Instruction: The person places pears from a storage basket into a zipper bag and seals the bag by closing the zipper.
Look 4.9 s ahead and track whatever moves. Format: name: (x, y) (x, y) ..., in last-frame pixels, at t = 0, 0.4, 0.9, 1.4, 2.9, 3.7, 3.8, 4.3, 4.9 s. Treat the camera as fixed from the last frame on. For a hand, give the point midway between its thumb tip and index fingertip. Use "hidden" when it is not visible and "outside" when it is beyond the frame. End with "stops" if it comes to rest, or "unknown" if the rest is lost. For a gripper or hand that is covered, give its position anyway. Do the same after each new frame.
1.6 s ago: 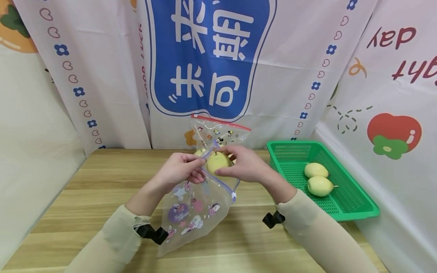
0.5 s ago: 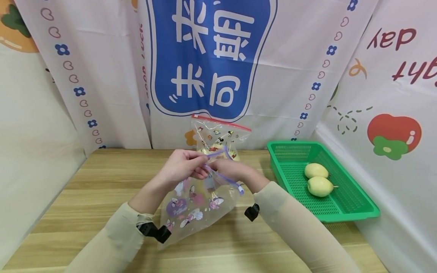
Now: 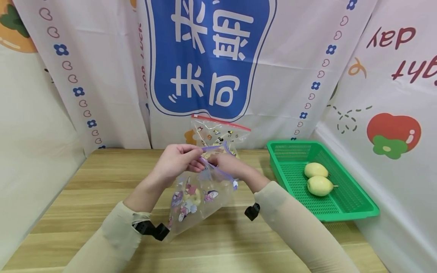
yellow pear: (192, 198) (182, 214) stops
yellow pear: (320, 186) (320, 186) (320, 186) (320, 186) (320, 188) (315, 182) (314, 179) (305, 154) (283, 141)
right hand: (204, 172) (207, 168) (235, 158) (275, 153) (314, 185) (307, 178) (306, 175) (299, 151) (278, 137)

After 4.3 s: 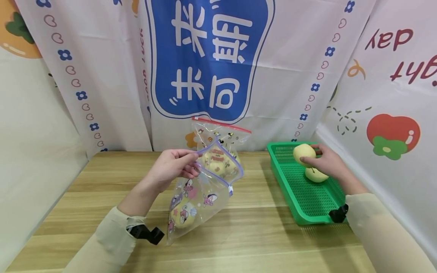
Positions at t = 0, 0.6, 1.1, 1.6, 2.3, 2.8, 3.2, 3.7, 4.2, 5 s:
yellow pear: (305, 155) (282, 142) (264, 133) (244, 135) (217, 152) (211, 165) (206, 180) (191, 190) (187, 192) (183, 191)
right hand: (299, 152) (278, 138) (261, 131) (240, 134) (214, 152) (205, 164) (200, 178) (199, 184) (197, 178) (213, 162)

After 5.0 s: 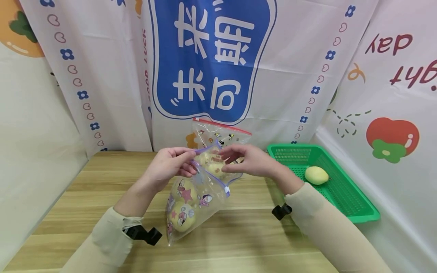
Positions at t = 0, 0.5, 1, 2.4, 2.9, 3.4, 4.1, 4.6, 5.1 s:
yellow pear: (316, 175) (316, 175) (316, 175) (313, 178) (306, 157) (290, 135) (249, 138) (222, 155) (214, 166)
right hand: (214, 162) (251, 147) (282, 145) (305, 176) (298, 156) (283, 137) (243, 143) (217, 163) (209, 173)

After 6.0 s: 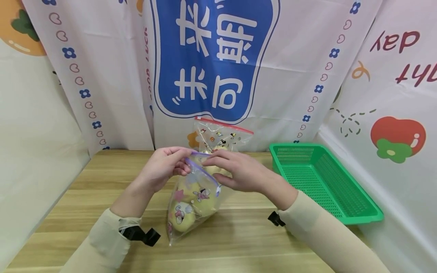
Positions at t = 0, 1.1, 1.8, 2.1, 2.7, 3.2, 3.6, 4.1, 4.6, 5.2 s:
clear bag with purple zipper: (195, 196) (200, 194) (225, 181) (228, 179) (229, 180) (226, 184) (223, 189) (221, 191) (221, 190) (224, 193)
yellow pear: (182, 217) (182, 217) (210, 201) (214, 201) (216, 203) (212, 206) (208, 211) stops
yellow pear: (186, 191) (186, 191) (226, 185) (232, 183) (232, 184) (227, 190) (225, 194) stops
yellow pear: (204, 200) (204, 200) (241, 204) (246, 201) (245, 202) (243, 204) (240, 209) stops
left hand: (188, 153) (192, 155) (202, 166) (194, 162) (201, 159) (186, 158) (173, 159) (171, 161) (175, 153) (257, 158)
right hand: (203, 172) (222, 192) (247, 153) (253, 154) (253, 160) (263, 159) (268, 164) (264, 164) stops

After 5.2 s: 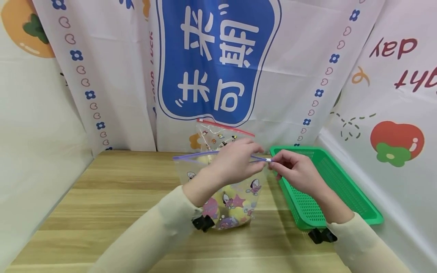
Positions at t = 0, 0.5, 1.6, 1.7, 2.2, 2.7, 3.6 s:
clear bag with purple zipper: (225, 193) (228, 194) (223, 192) (223, 192) (223, 191) (221, 191) (224, 171)
yellow pear: (207, 212) (207, 212) (207, 212) (207, 212) (207, 212) (206, 212) (209, 194)
yellow pear: (224, 195) (224, 195) (224, 195) (224, 195) (224, 195) (223, 194) (225, 180)
yellow pear: (238, 212) (238, 212) (238, 212) (238, 212) (238, 212) (239, 211) (241, 194)
left hand: (258, 159) (263, 161) (214, 161) (208, 161) (179, 160) (174, 169) (186, 143)
right hand: (263, 165) (262, 164) (265, 163) (265, 163) (267, 163) (264, 164) (255, 149)

